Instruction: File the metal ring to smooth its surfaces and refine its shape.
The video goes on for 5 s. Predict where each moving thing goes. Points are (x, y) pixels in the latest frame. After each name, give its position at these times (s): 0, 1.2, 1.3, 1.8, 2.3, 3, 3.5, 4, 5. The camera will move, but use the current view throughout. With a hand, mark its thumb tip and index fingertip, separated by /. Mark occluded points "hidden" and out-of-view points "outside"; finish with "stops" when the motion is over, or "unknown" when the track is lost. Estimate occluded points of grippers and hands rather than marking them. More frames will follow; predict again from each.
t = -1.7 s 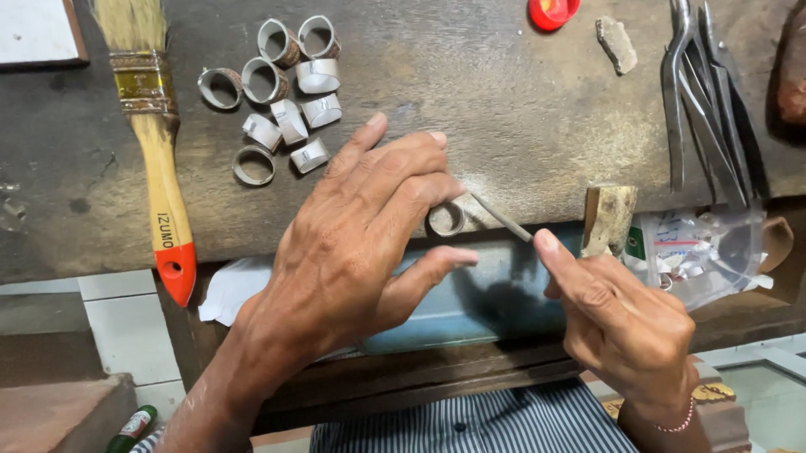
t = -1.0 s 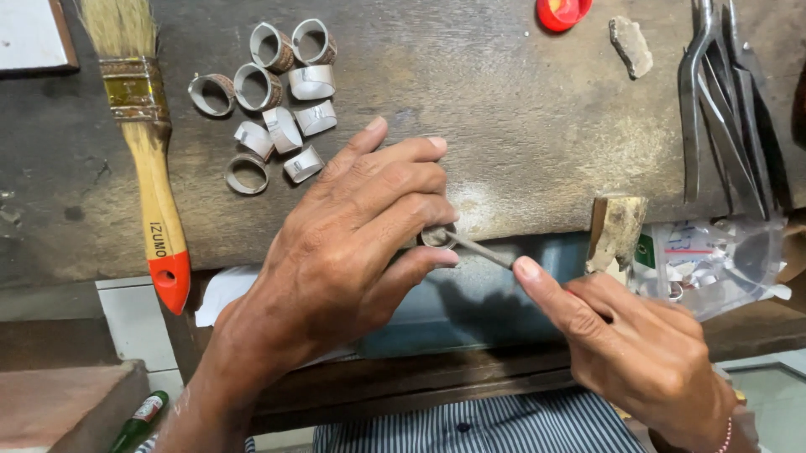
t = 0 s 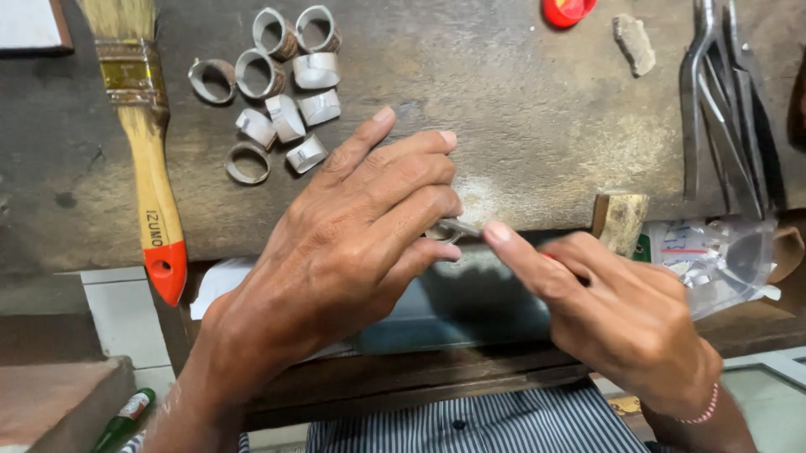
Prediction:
wide patterned silver ring: (442, 230) (453, 240) (454, 236) (454, 234) (460, 236) (459, 243) stops
small metal file with red handle: (479, 233) (478, 238) (480, 237) (491, 244) (496, 251) (480, 245) stops
left hand: (458, 240)/(448, 215) (467, 241)/(449, 223) (473, 248)/(453, 218) (470, 245)/(453, 217) (478, 248)/(457, 220) (474, 250)/(453, 231) (469, 241)/(453, 228) (470, 248)/(455, 225) (468, 245)/(452, 232)
right hand: (554, 271)/(500, 230) (531, 248)/(472, 228) (554, 275)/(499, 234) (580, 263)/(512, 239) (579, 276)/(515, 250) (552, 274)/(495, 242) (561, 266)/(497, 243) (545, 275)/(498, 242) (542, 264)/(485, 238)

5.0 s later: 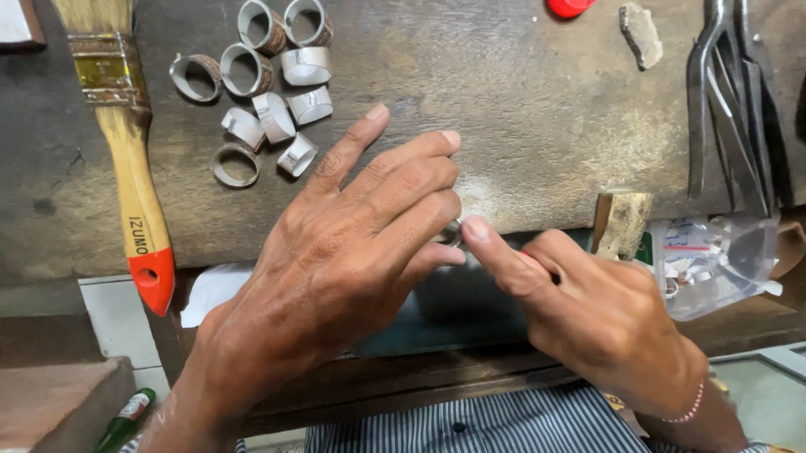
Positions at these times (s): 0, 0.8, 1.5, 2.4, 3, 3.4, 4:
small metal file with red handle: (470, 232) (473, 234) (494, 247) (493, 245) (474, 227) (465, 223) (472, 219)
left hand: (458, 233)/(442, 220) (456, 233)/(439, 215) (470, 240)/(442, 211) (475, 241)/(445, 210) (456, 228)/(445, 204) (443, 229)/(443, 208) (453, 227)/(442, 208)
right hand: (536, 252)/(476, 226) (547, 270)/(485, 233) (573, 272)/(518, 249) (576, 265)/(514, 244) (541, 252)/(486, 219) (526, 238)/(464, 213) (526, 234)/(475, 213)

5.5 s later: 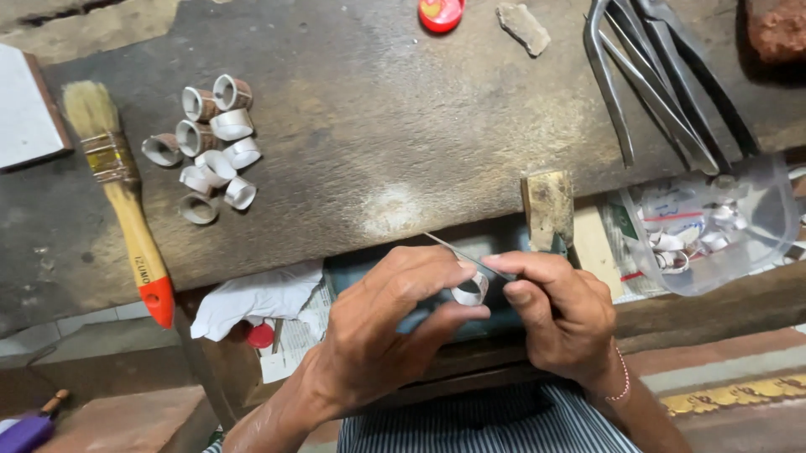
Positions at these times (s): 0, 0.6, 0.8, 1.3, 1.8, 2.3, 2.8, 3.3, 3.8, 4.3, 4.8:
wide patterned silver ring: (470, 288) (474, 279) (474, 281) (465, 288) (469, 287) (463, 287) (456, 281) (449, 275) (444, 274) (441, 268) (439, 266)
small metal file with red handle: (476, 262) (479, 265) (476, 267) (483, 259) (475, 255) (465, 254) (463, 252) (442, 243) (415, 229) hidden hidden
left hand: (477, 312)/(461, 273) (469, 301)/(464, 268) (473, 308)/(470, 273) (467, 299)/(455, 276) (476, 318)/(464, 296) (476, 311)/(451, 296) (459, 298)/(447, 265) (451, 302)/(442, 258) (435, 291)/(444, 249) (431, 286)/(442, 242) (441, 303)/(438, 239)
right hand: (515, 286)/(499, 263) (492, 291)/(489, 277) (491, 289)/(490, 281) (491, 283)/(482, 266) (496, 280)/(486, 256) (484, 276)/(477, 252) (483, 278)/(474, 249) (477, 276)/(472, 256) (476, 276)/(468, 264) (472, 274)/(467, 262) (471, 270)/(467, 262)

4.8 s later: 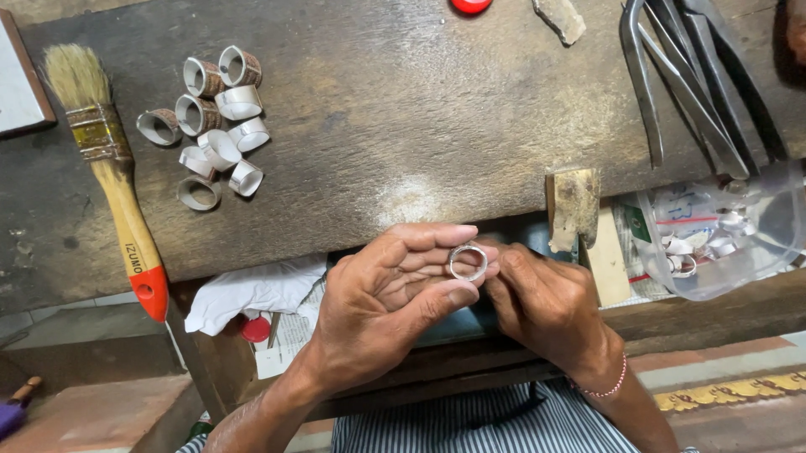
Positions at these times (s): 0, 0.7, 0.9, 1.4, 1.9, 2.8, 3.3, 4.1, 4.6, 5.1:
wide patterned silver ring: (467, 262) (453, 263) (454, 264) (470, 289) (391, 217) (398, 221) (398, 223) (398, 241) (398, 245) (386, 245)
left hand: (469, 300)/(467, 234) (467, 299)/(462, 242) (465, 294)/(461, 243) (486, 315)/(477, 264) (407, 252)/(384, 198) (413, 256)/(390, 200) (410, 259)/(391, 204) (425, 270)/(391, 225) (430, 268)/(384, 234) (421, 264)/(385, 217)
right hand: (491, 266)/(486, 257) (490, 268)/(490, 270) (493, 269)/(489, 267) (494, 271)/(485, 272) (483, 275)/(475, 258) stops

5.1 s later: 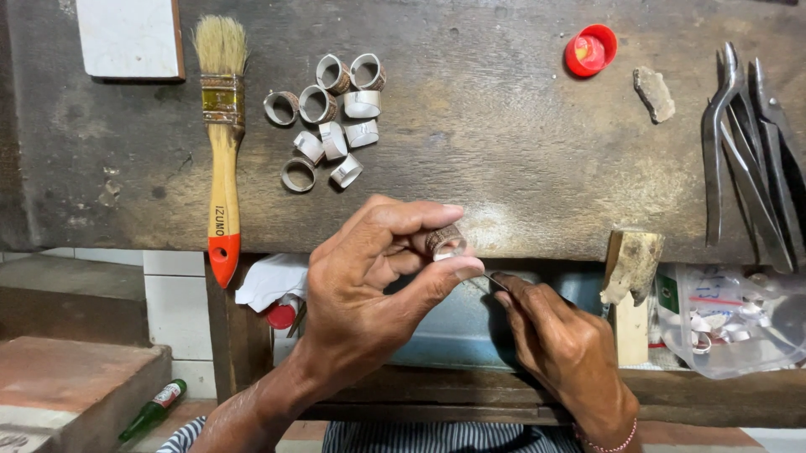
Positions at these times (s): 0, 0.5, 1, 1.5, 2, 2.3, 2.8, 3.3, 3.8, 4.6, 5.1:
wide patterned silver ring: (446, 242) (450, 233) (458, 239) (459, 239) (490, 247) (498, 240) (497, 245) (506, 252) (497, 247) (503, 239) (504, 238)
small metal file with red handle: (492, 279) (492, 280) (495, 283) (498, 282) (525, 284) (532, 286) (548, 305) (537, 267) (520, 258) (525, 250) (522, 263)
left hand: (474, 267)/(452, 215) (465, 262)/(461, 210) (478, 270)/(464, 213) (478, 272)/(465, 216) (500, 280)/(487, 228) (506, 252)/(494, 229) (525, 260)/(489, 236) (536, 280)/(499, 254) (507, 266)/(490, 262) (501, 263)/(506, 254) (515, 258)/(506, 251)
right hand: (505, 301)/(504, 284) (506, 301)/(503, 282) (504, 302)/(504, 286) (507, 302)/(506, 285) (539, 307)/(540, 286) (546, 309)/(546, 287) (565, 327)/(563, 303) (562, 310)/(561, 274) (553, 297)/(536, 264) (559, 298)/(542, 259) (550, 304)/(540, 264)

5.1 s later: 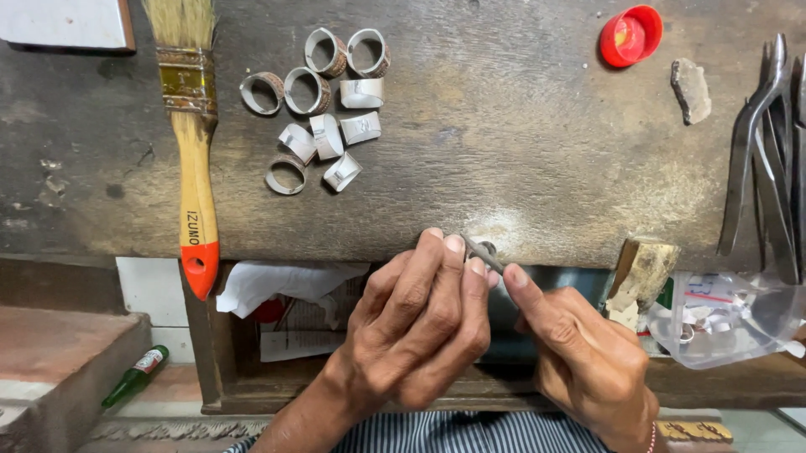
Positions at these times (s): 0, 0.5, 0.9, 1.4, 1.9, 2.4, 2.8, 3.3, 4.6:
wide patterned silver ring: (482, 254) (467, 262) (464, 263) (462, 262) (468, 258) (470, 260) (465, 255) (468, 252) (479, 248)
small metal file with red handle: (501, 269) (496, 278) (479, 246) (496, 278) (508, 274) (506, 266) (477, 238) (480, 234) (487, 255)
left hand: (494, 279)/(483, 270) (466, 287)/(474, 279) (465, 289)/(472, 283) (464, 280)/(469, 280) (465, 262)/(475, 274) (471, 269)/(477, 275) (458, 274)/(470, 274) (461, 276)/(473, 272) (480, 263)/(485, 268)
right hand: (528, 315)/(520, 274) (552, 309)/(514, 284) (535, 285)/(504, 256) (558, 306)/(515, 282) (568, 305)/(529, 281) (566, 293)/(527, 273) (540, 273)/(506, 251) (537, 281)/(507, 247) (565, 297)/(508, 263)

